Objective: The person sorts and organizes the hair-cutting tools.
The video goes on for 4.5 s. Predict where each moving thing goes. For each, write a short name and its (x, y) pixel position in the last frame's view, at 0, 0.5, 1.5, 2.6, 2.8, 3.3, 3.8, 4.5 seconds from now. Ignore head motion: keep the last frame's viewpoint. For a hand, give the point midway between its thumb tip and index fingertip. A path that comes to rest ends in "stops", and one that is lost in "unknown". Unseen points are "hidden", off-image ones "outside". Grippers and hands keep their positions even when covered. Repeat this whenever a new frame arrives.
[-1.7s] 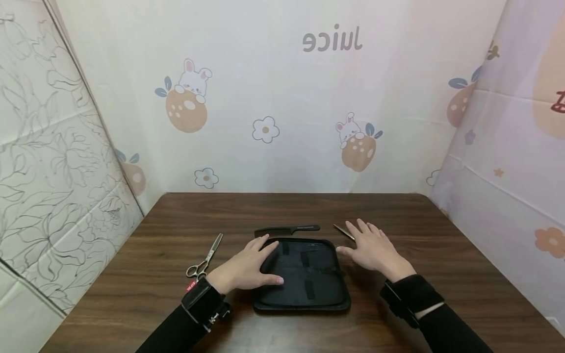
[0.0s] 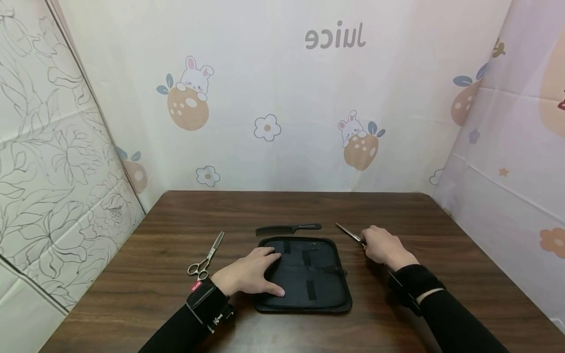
silver straight-blade hair scissors: (360, 241) (360, 241) (354, 241) (333, 240) (330, 240) (323, 240) (318, 239) (315, 238)
right hand: (375, 247) (376, 249) (369, 250) (347, 250) (344, 250) (337, 249) (332, 247) (328, 246)

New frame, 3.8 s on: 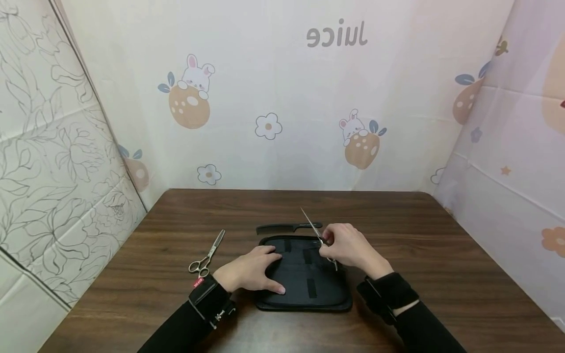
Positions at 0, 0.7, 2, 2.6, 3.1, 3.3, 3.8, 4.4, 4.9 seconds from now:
silver straight-blade hair scissors: (319, 237) (315, 236) (304, 231) (300, 233) (298, 233) (296, 233) (296, 233) (293, 234) (288, 232)
left hand: (291, 273) (295, 253) (310, 228) (307, 224) (306, 221) (305, 222) (304, 221) (302, 220) (298, 217)
right hand: (333, 245) (329, 245) (317, 241) (313, 244) (310, 244) (308, 244) (308, 244) (312, 245) (324, 266)

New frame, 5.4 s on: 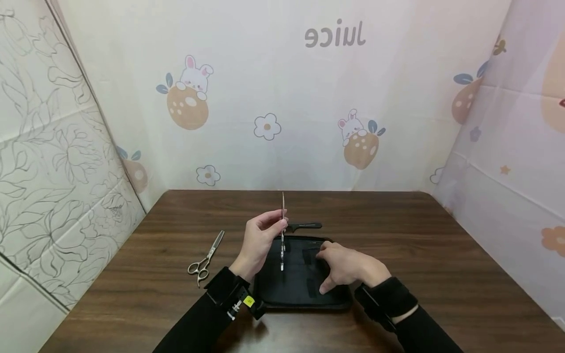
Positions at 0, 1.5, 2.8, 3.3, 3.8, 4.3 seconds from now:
silver straight-blade hair scissors: (283, 232) (286, 218) (276, 223) (273, 229) (271, 233) (270, 240)
left hand: (294, 218) (296, 221) (283, 226) (280, 230) (276, 235) (274, 243)

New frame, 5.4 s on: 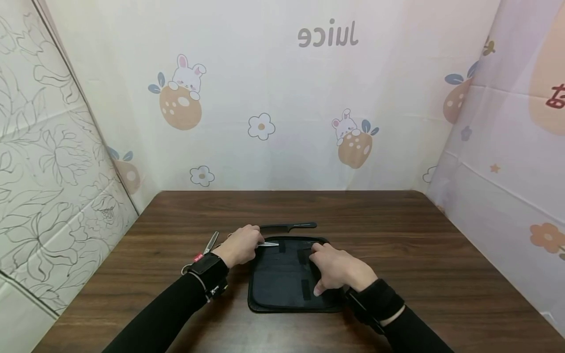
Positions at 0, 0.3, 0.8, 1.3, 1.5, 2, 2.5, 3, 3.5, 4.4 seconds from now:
silver straight-blade hair scissors: (262, 244) (263, 244) (266, 243) (268, 244) (269, 244) (271, 245) stops
left hand: (266, 248) (267, 248) (269, 247) (272, 248) (273, 248) (276, 248) (278, 248) stops

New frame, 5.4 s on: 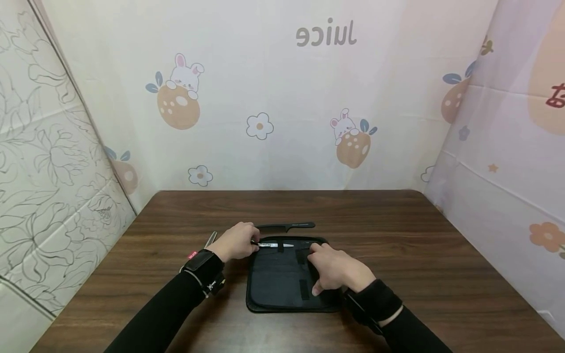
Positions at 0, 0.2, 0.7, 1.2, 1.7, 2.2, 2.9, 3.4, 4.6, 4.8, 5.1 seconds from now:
left hand: (266, 248) (266, 248) (267, 248) (266, 248) (269, 248) (270, 249) (272, 248) (274, 247) stops

